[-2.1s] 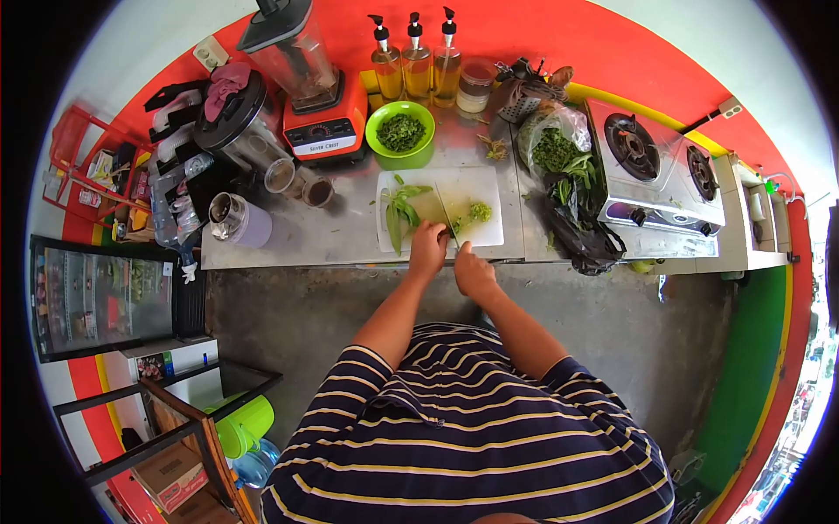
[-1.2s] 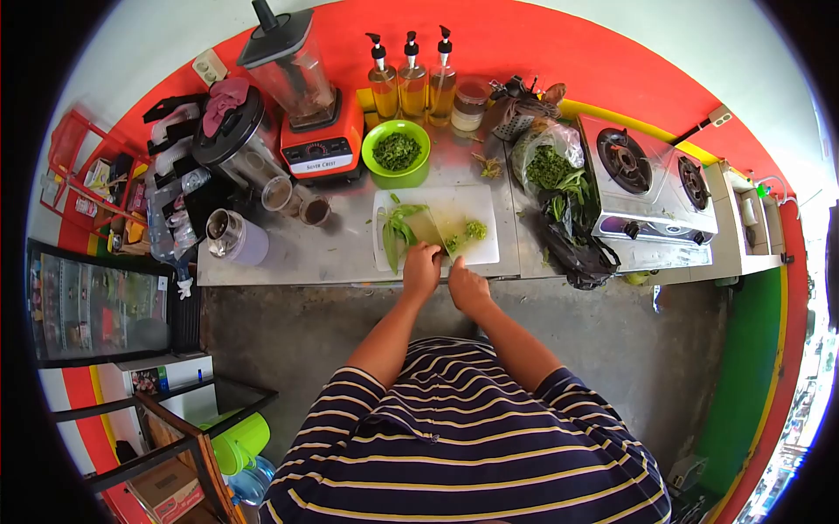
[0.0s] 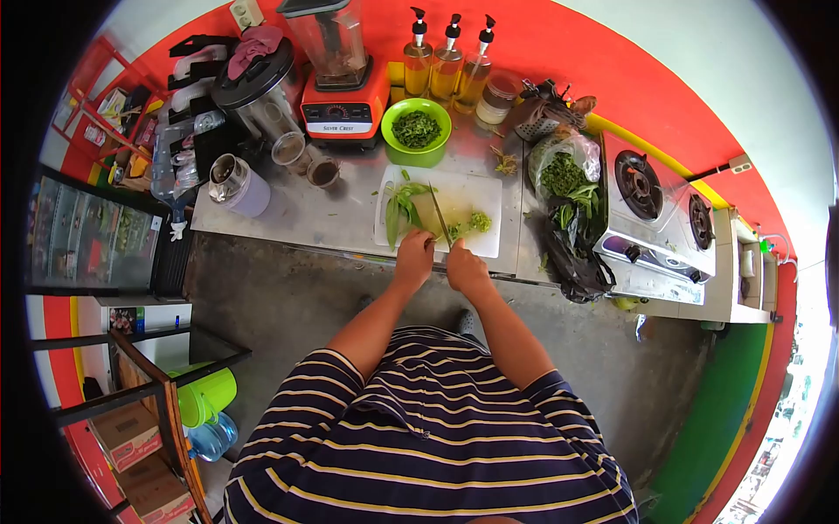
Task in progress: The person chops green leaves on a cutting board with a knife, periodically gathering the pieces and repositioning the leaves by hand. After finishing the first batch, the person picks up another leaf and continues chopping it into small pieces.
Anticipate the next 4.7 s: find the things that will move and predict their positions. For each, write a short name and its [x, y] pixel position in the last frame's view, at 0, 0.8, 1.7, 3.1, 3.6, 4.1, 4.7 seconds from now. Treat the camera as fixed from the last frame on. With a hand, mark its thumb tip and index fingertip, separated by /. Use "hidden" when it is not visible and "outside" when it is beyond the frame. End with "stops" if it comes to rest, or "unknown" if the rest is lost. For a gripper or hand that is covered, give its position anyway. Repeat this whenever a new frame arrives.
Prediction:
kitchen knife: [442, 220] [444, 228] [465, 217] [457, 219] [457, 225] [454, 225] [453, 217]
folded green leaf: [435, 240] [435, 236] [452, 233] stops
left hand: [433, 240]/[433, 236] [432, 236]/[432, 234] [449, 234]/[446, 229] stops
right hand: [454, 259]/[461, 247] [461, 267]/[465, 256] [478, 255]/[483, 246] [468, 257]/[475, 247] [467, 268]/[475, 256] [463, 263]/[470, 250] [461, 262]/[471, 245]

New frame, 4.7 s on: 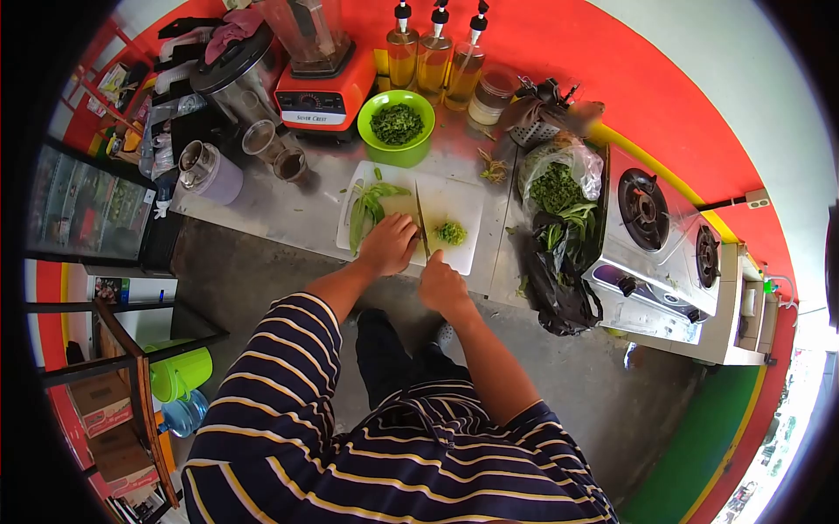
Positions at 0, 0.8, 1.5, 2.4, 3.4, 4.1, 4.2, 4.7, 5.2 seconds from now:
kitchen knife: [423, 225] [423, 233] [439, 238] [473, 218] [429, 219] [426, 226] [424, 231] [420, 236] [418, 229]
long green leaf: [357, 224] [357, 224] [352, 208] [408, 212] [403, 238] stops
left hand: [416, 238]/[412, 231] [399, 233]/[404, 222] [345, 211]/[343, 206] [404, 207]/[405, 201] [386, 245]/[398, 233] [378, 253]/[393, 242] [379, 252]/[394, 241] [375, 253]/[398, 245] [377, 248]/[401, 242]
right hand: [426, 277]/[440, 258] [431, 281]/[442, 266] [447, 283]/[459, 269] [467, 264]/[478, 252] [427, 245]/[442, 245] [420, 258]/[437, 257] [414, 267]/[432, 269] [409, 273]/[425, 276] [404, 268]/[422, 269]

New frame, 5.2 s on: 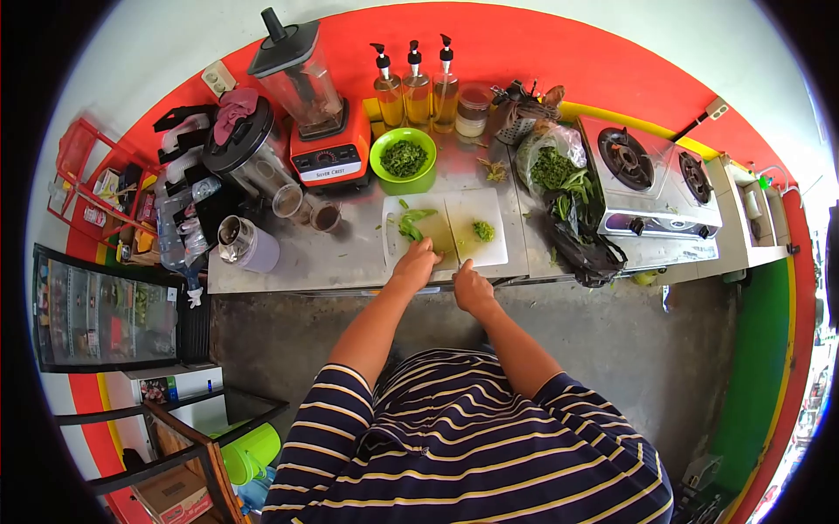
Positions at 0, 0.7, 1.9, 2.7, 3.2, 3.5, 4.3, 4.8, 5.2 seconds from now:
kitchen knife: [454, 238] [452, 245] [446, 244] [476, 229] [464, 234] [463, 231] [462, 245] [458, 251] [458, 244]
long green leaf: [443, 254] [440, 256] [436, 252] [448, 250] [462, 250] [457, 249] stops
left hand: [425, 265]/[443, 254] [428, 261]/[439, 253] [435, 253]/[433, 249] [442, 250]/[442, 247] [456, 255]/[460, 241] [438, 266]/[450, 247] stops
right hand: [453, 274]/[468, 271] [460, 280]/[467, 271] [460, 281]/[467, 269] [484, 263]/[494, 258] [474, 264]/[485, 259] [480, 265]/[486, 258] [477, 280]/[483, 272] stops

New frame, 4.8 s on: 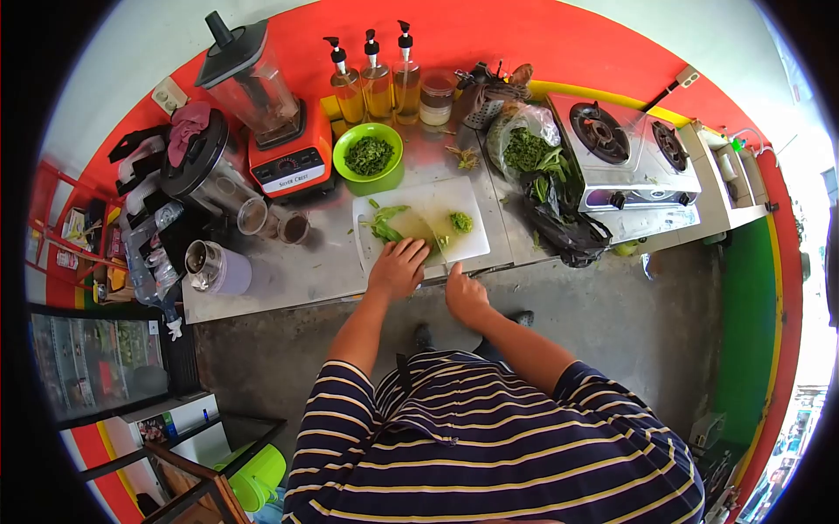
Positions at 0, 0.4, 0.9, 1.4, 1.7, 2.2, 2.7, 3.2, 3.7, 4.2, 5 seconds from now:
kitchen knife: [437, 246] [436, 239] [435, 253] [430, 247] [429, 238] [426, 239] [427, 240] [425, 246] [424, 245] [448, 225] [431, 241]
right hand: [456, 280]/[461, 269] [461, 279]/[464, 269] [458, 286]/[461, 277] [452, 286]/[457, 277] [454, 276]/[458, 263] [452, 276]/[457, 258] [451, 276]/[454, 266] [446, 284]/[452, 272] [448, 287]/[451, 275] [464, 263]/[469, 256] [451, 277]/[454, 268]

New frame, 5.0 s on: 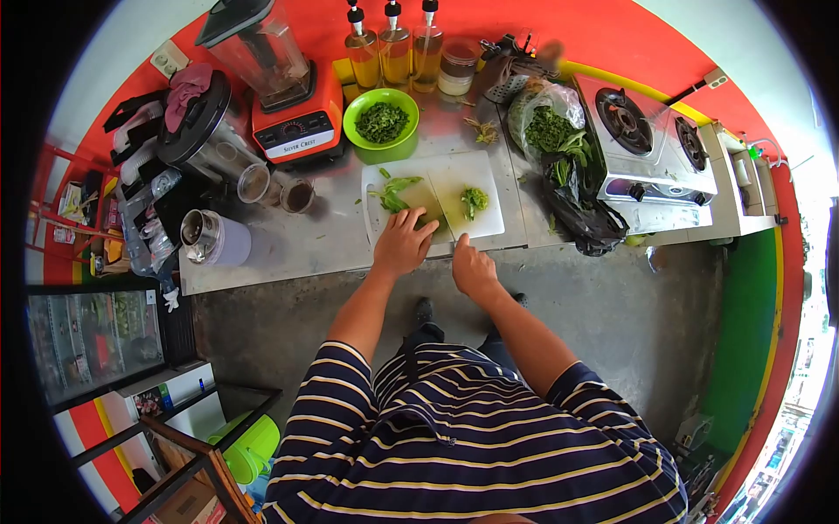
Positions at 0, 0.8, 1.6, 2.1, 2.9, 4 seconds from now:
kitchen knife: [444, 216] [439, 217] [435, 218] [432, 213] [466, 201] [441, 222]
right hand: [463, 256]/[467, 246] [455, 258]/[461, 248] [454, 259]/[459, 246] [455, 253]/[459, 240] [482, 243]/[489, 236] [450, 258]/[464, 256]

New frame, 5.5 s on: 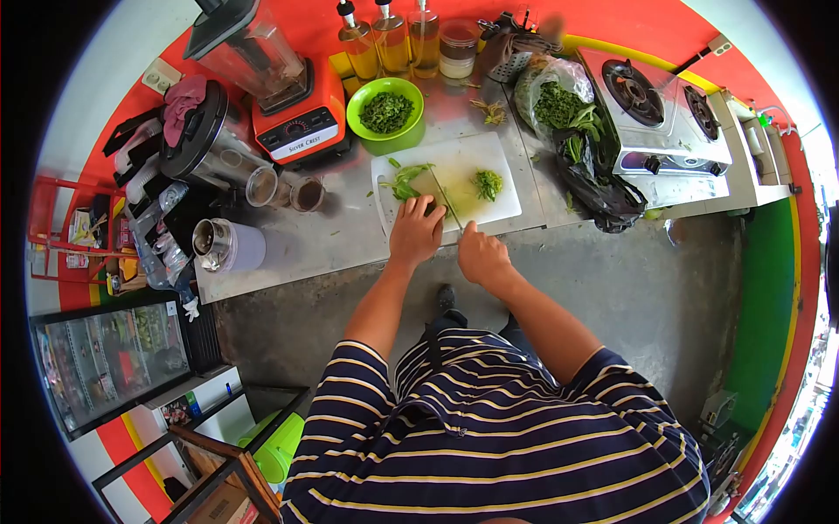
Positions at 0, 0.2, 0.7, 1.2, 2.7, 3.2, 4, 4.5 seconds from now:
right hand: [465, 240]/[473, 232] [468, 263]/[475, 251] [467, 259]/[473, 250] [465, 247]/[470, 236] [462, 235]/[467, 226] [468, 243]/[472, 236] [467, 238]/[474, 230] [467, 246]/[471, 236]

